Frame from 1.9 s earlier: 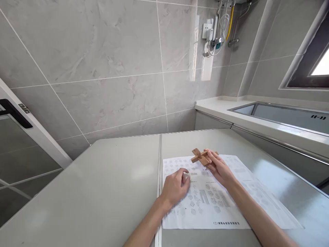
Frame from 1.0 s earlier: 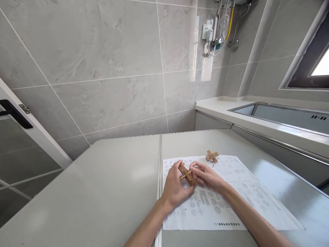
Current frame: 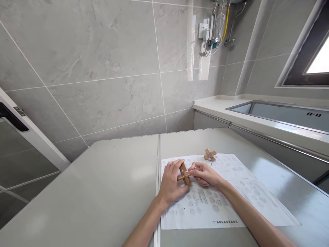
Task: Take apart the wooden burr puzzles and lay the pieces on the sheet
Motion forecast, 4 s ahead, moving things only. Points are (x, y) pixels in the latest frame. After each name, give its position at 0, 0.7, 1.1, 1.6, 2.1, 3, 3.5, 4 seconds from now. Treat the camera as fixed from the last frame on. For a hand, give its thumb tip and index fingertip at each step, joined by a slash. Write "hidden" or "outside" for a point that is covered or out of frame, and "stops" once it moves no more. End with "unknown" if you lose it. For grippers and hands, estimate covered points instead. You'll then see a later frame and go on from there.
reddish-brown wooden burr puzzle: (184, 175) (183, 173) (184, 172) (180, 169) (173, 163) (172, 165) (173, 165) (180, 169)
reddish-brown slotted wooden piece: hidden hidden hidden hidden (188, 164) (185, 173) (184, 172) hidden
left hand: (185, 184)/(186, 162) (184, 180)/(183, 159) (186, 179)/(183, 159) (184, 174)/(176, 157) (180, 166)/(166, 155) (180, 166)/(167, 161) (181, 166)/(168, 161) (188, 174)/(175, 162)
right hand: (189, 171)/(192, 172) (190, 168)/(185, 157) (186, 183)/(181, 158) (189, 167)/(186, 156) (185, 171)/(188, 156) (185, 182)/(183, 165) (184, 178)/(182, 164) (189, 163)/(185, 162)

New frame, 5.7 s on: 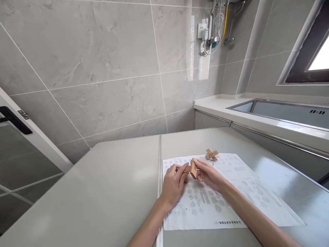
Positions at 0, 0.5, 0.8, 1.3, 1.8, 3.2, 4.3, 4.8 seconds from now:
reddish-brown wooden burr puzzle: (191, 169) (191, 168) (190, 168) (194, 168) (195, 169) (193, 172) (192, 175) (192, 177)
left hand: (184, 173)/(190, 163) (183, 172)/(189, 163) (183, 172)/(189, 163) (183, 173)/(191, 164) (183, 173)/(190, 165) (177, 169)/(177, 175) (180, 172)/(177, 175) (180, 171)/(177, 174)
right hand: (194, 161)/(194, 168) (193, 166)/(193, 168) (194, 166)/(193, 167) (196, 165)/(197, 168) (196, 165)/(198, 166) (194, 170)/(191, 163) (192, 170)/(190, 168) (190, 171)/(189, 169)

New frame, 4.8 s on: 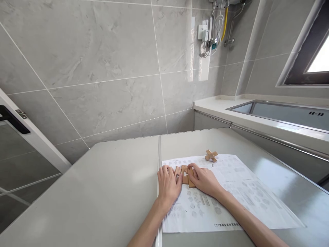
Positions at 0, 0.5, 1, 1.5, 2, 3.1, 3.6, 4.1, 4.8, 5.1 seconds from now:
reddish-brown wooden burr puzzle: (191, 178) (191, 178) (187, 178) (180, 171) (176, 166) (183, 160) stops
reddish-brown slotted wooden piece: (185, 174) (185, 174) (184, 176) (178, 172) (172, 168) (178, 160) stops
reddish-brown notched wooden piece: (177, 172) (177, 172) hidden hidden hidden (167, 164) stops
pale wooden burr puzzle: (211, 156) (211, 156) (211, 156) (211, 156) (211, 156) (211, 156) (211, 156) (211, 155) (210, 155) (202, 153)
left hand: (180, 172)/(176, 175) (180, 173)/(177, 170) (192, 184)/(189, 169) (183, 177)/(181, 165) (179, 172)/(173, 159) (177, 172)/(174, 180) (183, 179)/(181, 187) (188, 184)/(184, 192) (188, 185)/(185, 191) (188, 181)/(184, 188)
right hand: (190, 172)/(188, 170) (189, 171)/(189, 171) (189, 170)/(187, 171) (190, 173)/(186, 170) (190, 173)/(186, 170) (190, 172)/(186, 170) (193, 168)/(190, 167) (203, 161)/(209, 152) (204, 161)/(206, 152) (199, 158)/(197, 156)

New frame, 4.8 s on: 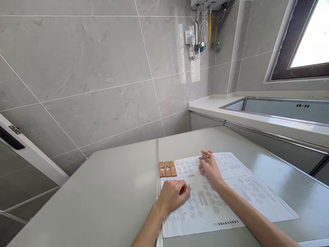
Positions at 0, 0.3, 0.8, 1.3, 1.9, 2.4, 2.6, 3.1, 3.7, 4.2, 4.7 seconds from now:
pale wooden burr puzzle: (206, 156) (197, 154) (184, 169) (181, 172) (179, 173) (178, 173) (178, 173) (177, 172) (174, 170) stops
left hand: (186, 187)/(184, 195) (186, 184)/(183, 192) (181, 172)/(178, 165) (185, 178)/(183, 168) (186, 176)/(182, 173) (185, 175)/(180, 175) (184, 174)/(179, 176) (181, 171)/(180, 174) (178, 170)/(181, 175) (165, 164)/(175, 169) (167, 165)/(177, 169)
right hand: (200, 162)/(202, 153) (195, 160)/(194, 158) (190, 166)/(195, 174) (189, 166)/(187, 172) (184, 178)/(180, 175) (182, 175)/(181, 176) (181, 175)/(180, 176) (181, 178)/(180, 168) (182, 185)/(179, 169) (183, 183)/(183, 170) (183, 183)/(183, 168)

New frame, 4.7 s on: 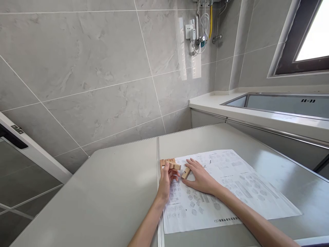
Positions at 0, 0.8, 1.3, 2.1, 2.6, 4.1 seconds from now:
pale wooden burr puzzle: (174, 166) (179, 168) (179, 169) (179, 174) (177, 179) (172, 188)
pale notched wooden bar: (186, 173) (186, 173) (186, 173) (186, 173) (184, 177) (175, 184)
pale notched wooden bar: hidden hidden (185, 159) (190, 177) (189, 179) (178, 180)
left hand: (167, 162)/(177, 167) (184, 170)/(184, 168) (185, 174)/(178, 163) (183, 182)/(180, 173) (179, 188)/(180, 177) (161, 166)/(164, 166)
right hand: (183, 180)/(184, 165) (184, 165)/(183, 171) (191, 157)/(192, 165) (190, 165)/(190, 171) (187, 167)/(190, 175) (182, 176)/(179, 176)

